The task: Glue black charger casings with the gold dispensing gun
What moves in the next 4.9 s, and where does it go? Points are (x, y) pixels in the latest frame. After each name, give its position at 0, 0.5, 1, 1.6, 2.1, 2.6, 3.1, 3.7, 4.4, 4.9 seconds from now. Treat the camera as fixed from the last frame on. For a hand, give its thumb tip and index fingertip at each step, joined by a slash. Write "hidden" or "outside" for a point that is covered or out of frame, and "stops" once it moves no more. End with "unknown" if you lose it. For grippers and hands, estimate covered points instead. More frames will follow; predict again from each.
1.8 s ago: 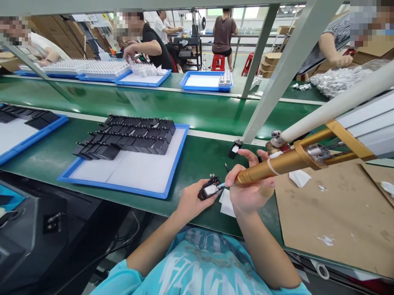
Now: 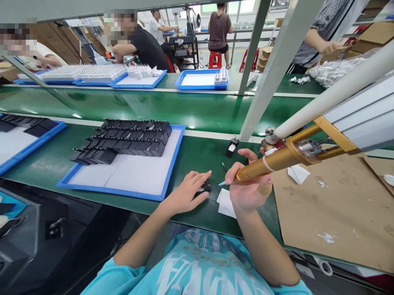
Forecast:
gold dispensing gun: (282, 158) (283, 159) (282, 159) (282, 160) (283, 161) (284, 161) (279, 160) (282, 160) (291, 157) (288, 157)
black charger casing: (204, 187) (203, 187) (205, 188) (191, 180) (115, 156) (112, 157) stops
black charger casing: hidden (239, 112) (239, 112) (239, 112) (239, 112) (239, 112) (239, 112) (209, 144) (205, 188) (202, 191)
left hand: (206, 191)/(214, 173) (209, 185)/(215, 182) (210, 191)/(212, 186) (188, 168)/(198, 167) (126, 156)/(122, 148) (157, 135)/(150, 120) (227, 122)/(236, 108) (209, 150)/(207, 143) (214, 197)/(218, 169) (214, 203)/(214, 174)
right hand: (271, 173)/(260, 155) (271, 173)/(261, 154) (272, 173)/(261, 153) (274, 171)/(264, 151) (280, 174)/(265, 149) (277, 173)/(264, 154) (276, 170)/(263, 157) (280, 171)/(264, 155) (283, 170)/(265, 154) (279, 170)/(265, 153)

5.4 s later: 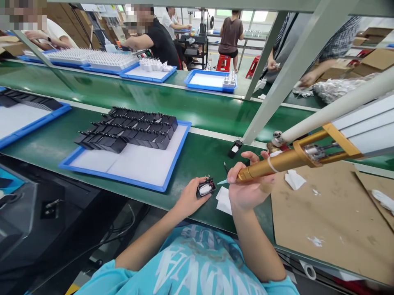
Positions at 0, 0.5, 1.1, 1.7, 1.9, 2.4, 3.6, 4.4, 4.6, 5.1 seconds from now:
black charger casing: (206, 188) (206, 189) (205, 187) (210, 186) (205, 182) (204, 177) (208, 172) (206, 175) (205, 173) (206, 179)
left hand: (209, 195)/(208, 184) (211, 196)/(208, 184) (213, 193)/(209, 180) (220, 192)/(216, 179) (211, 189)/(210, 178) (212, 188)/(203, 164) (206, 185)/(205, 166) (209, 180)/(215, 171) (205, 179)/(210, 173) (210, 182)/(214, 178)
right hand: (275, 173)/(261, 155) (276, 178)/(251, 162) (273, 178)/(254, 153) (272, 180)/(250, 155) (275, 177)/(256, 153) (282, 175)/(264, 154) (282, 174)/(267, 155) (283, 174)/(269, 155) (281, 173)/(269, 157) (282, 174)/(268, 158)

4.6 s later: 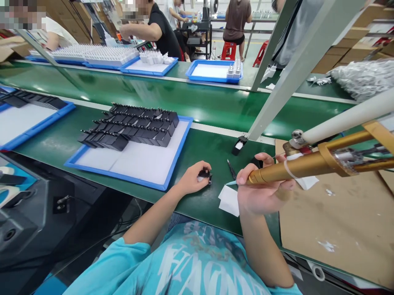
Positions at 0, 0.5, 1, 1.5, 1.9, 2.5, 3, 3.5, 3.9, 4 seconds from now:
gold dispensing gun: (303, 166) (302, 165) (303, 164) (302, 165) (302, 165) (301, 165) (300, 166) (296, 168) stops
black charger casing: (204, 175) (202, 181) (204, 182) (195, 176) (173, 168) (124, 141) (125, 142) stops
black charger casing: hidden hidden (282, 122) (282, 122) (282, 122) (282, 122) (282, 122) (282, 122) (257, 101) (250, 100)
left hand: (206, 178)/(212, 171) (211, 181)/(216, 177) (213, 185)/(212, 180) (193, 163)/(200, 157) (173, 164)/(170, 146) (130, 143)/(120, 129) (141, 135)/(133, 126) (237, 118)/(232, 116) (248, 120)/(248, 104) (240, 122)/(241, 102)

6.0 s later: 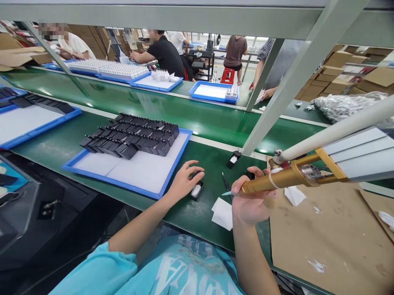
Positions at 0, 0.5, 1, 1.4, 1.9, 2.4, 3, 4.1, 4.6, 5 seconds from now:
gold dispensing gun: (285, 178) (284, 178) (283, 177) (276, 178) (273, 176) (273, 178) (271, 178) (266, 174) (271, 174) (278, 177)
left hand: (203, 175)/(203, 172) (205, 197)/(195, 165) (200, 200)/(200, 180) (197, 195)/(195, 185) (205, 202)/(203, 189) (201, 203)/(202, 188) (199, 202)/(202, 187) (207, 202)/(208, 188) (197, 197)/(198, 184) (202, 185)/(207, 177)
right hand: (275, 188)/(263, 173) (274, 188)/(263, 172) (273, 188)/(262, 173) (266, 189)/(253, 166) (260, 188)/(244, 165) (259, 191)/(241, 176) (258, 192)/(241, 170) (252, 188)/(240, 163) (259, 187)/(249, 163) (265, 188)/(256, 166)

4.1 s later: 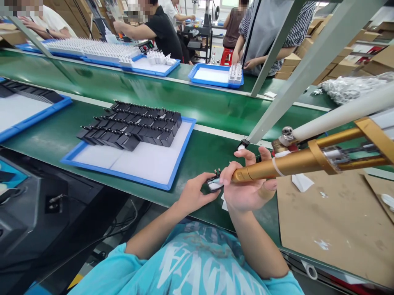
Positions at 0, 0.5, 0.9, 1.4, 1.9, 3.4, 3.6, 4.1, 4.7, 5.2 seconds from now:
gold dispensing gun: (294, 163) (297, 163) (303, 166) stops
black charger casing: (213, 184) (202, 179) (207, 174) (211, 176) (207, 179) (163, 170) (159, 161) (130, 139) (135, 144) (135, 144)
black charger casing: hidden hidden (226, 119) (226, 119) (226, 119) (226, 119) (226, 119) (226, 119) (220, 115) (218, 141)
left hand: (216, 191)/(217, 178) (206, 186)/(205, 174) (211, 175)/(215, 166) (207, 179)/(214, 165) (212, 181)/(213, 176) (165, 169)/(167, 155) (164, 160)/(162, 149) (137, 143)/(132, 131) (209, 122)/(220, 114) (210, 151)/(210, 144)
right hand: (277, 178)/(261, 151) (283, 176)/(269, 151) (288, 177)/(276, 154) (290, 178)/(271, 166) (291, 180)/(272, 166) (295, 179)/(281, 154) (295, 179)/(281, 154) (291, 178)/(279, 154) (291, 176)/(277, 158) (292, 178)/(277, 160)

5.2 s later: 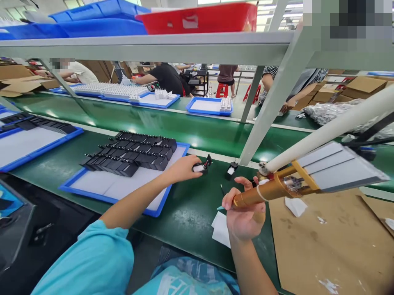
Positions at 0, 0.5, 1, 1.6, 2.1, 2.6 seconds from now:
gold dispensing gun: (271, 189) (269, 189) (265, 190) (259, 197) (255, 197) (244, 194)
black charger casing: (199, 167) (200, 204) (193, 206) (195, 216) (196, 214) (203, 215)
left hand: (201, 174)/(202, 168) (202, 222)/(213, 212) (198, 214)/(199, 200) (203, 224)/(202, 210) (205, 222)/(202, 208) (212, 221)/(210, 205)
right hand: (264, 201)/(252, 183) (264, 199)/(253, 184) (261, 202)/(251, 180) (258, 209)/(240, 187) (257, 208)/(241, 182) (249, 207)/(230, 189)

